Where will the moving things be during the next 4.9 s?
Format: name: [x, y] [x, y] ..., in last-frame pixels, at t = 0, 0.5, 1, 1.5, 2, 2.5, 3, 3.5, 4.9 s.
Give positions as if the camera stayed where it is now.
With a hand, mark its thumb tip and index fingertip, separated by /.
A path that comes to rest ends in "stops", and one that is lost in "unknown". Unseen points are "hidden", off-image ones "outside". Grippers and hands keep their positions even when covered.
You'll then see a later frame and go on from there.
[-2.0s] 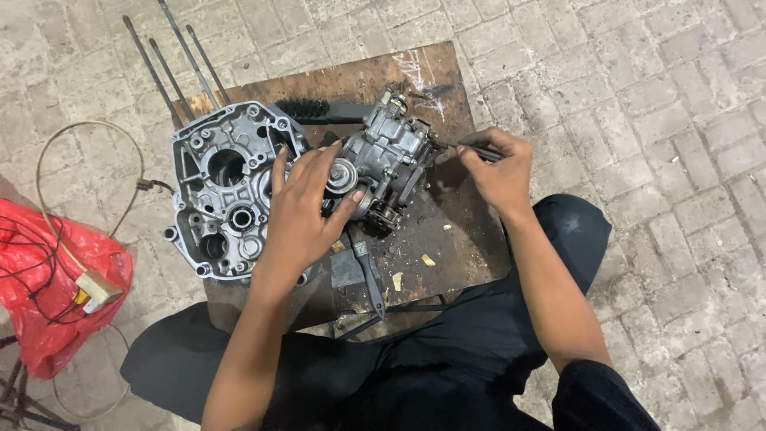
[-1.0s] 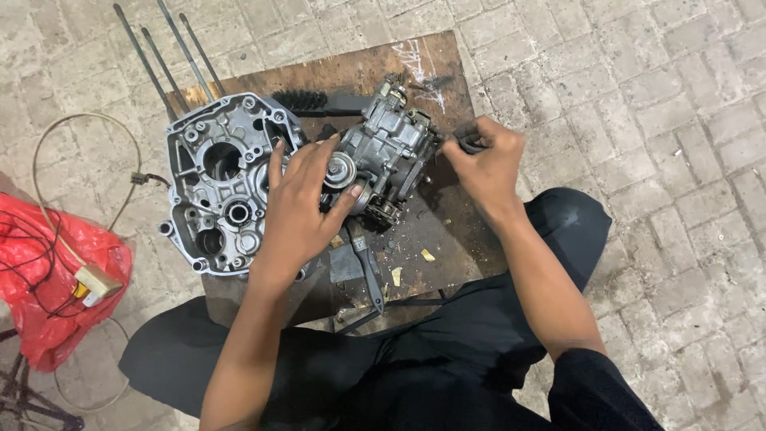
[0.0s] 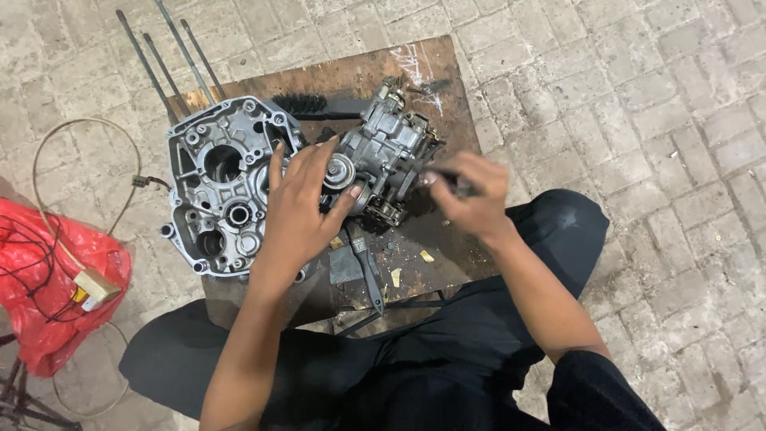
small dark hand tool: [452, 178] [435, 189] [419, 201] [440, 178] [420, 180] [395, 176] [388, 187] [385, 190] [383, 158]
left hand: [357, 188]/[336, 142] [360, 189]/[336, 142] [358, 188]/[336, 141] [357, 187]/[335, 140] [358, 191]/[346, 147] [369, 198]/[360, 154] [373, 206]/[365, 156] [372, 204]/[365, 162] [374, 209]/[366, 163]
right hand: [426, 168]/[431, 169] [422, 179]/[421, 176] [411, 200]/[416, 194] [424, 172]/[426, 175] [401, 172]/[398, 171] [387, 175]/[389, 176] [374, 182]/[375, 183] [379, 181]/[365, 176] [380, 183]/[379, 177]

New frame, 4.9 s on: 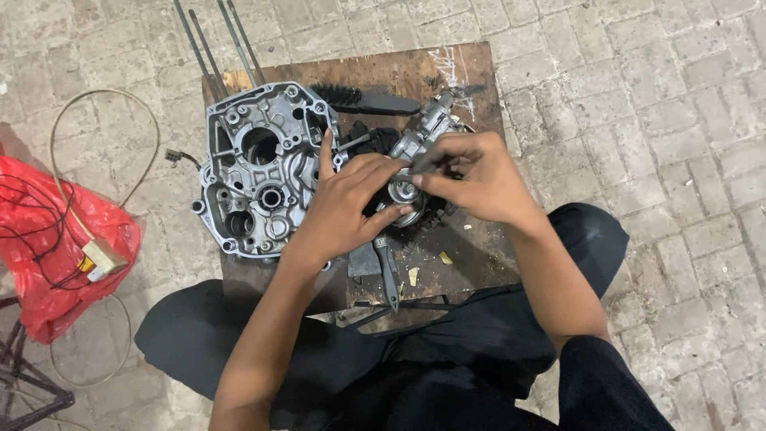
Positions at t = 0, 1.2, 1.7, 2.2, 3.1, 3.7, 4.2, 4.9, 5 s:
small dark hand tool: [426, 160] [429, 163] [436, 166] [442, 166] [430, 175] [424, 184] [426, 186] [422, 190] [430, 192]
right hand: [421, 184]/[420, 178] [423, 183]/[421, 177] [429, 188]/[428, 183] [434, 181]/[432, 177] [423, 181]/[425, 182] [423, 181]/[421, 182] [427, 184]/[423, 187] [429, 182]/[425, 190] [435, 189]/[434, 193]

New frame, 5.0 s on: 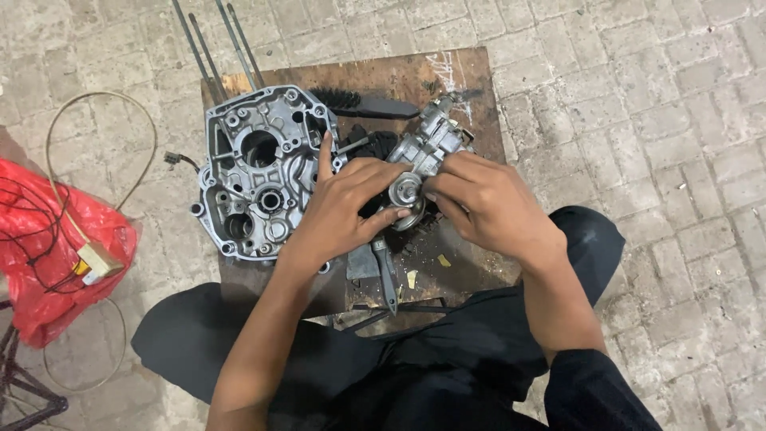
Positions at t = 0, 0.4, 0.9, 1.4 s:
small dark hand tool: [430, 190] [446, 171] [448, 173] [437, 195]
left hand: [409, 211]/[407, 168] [409, 211]/[407, 165] [391, 188]/[384, 147] [416, 209]/[421, 192]
right hand: [435, 187]/[434, 191] [441, 178]/[439, 175] [438, 179]/[439, 178] [424, 209]/[428, 208]

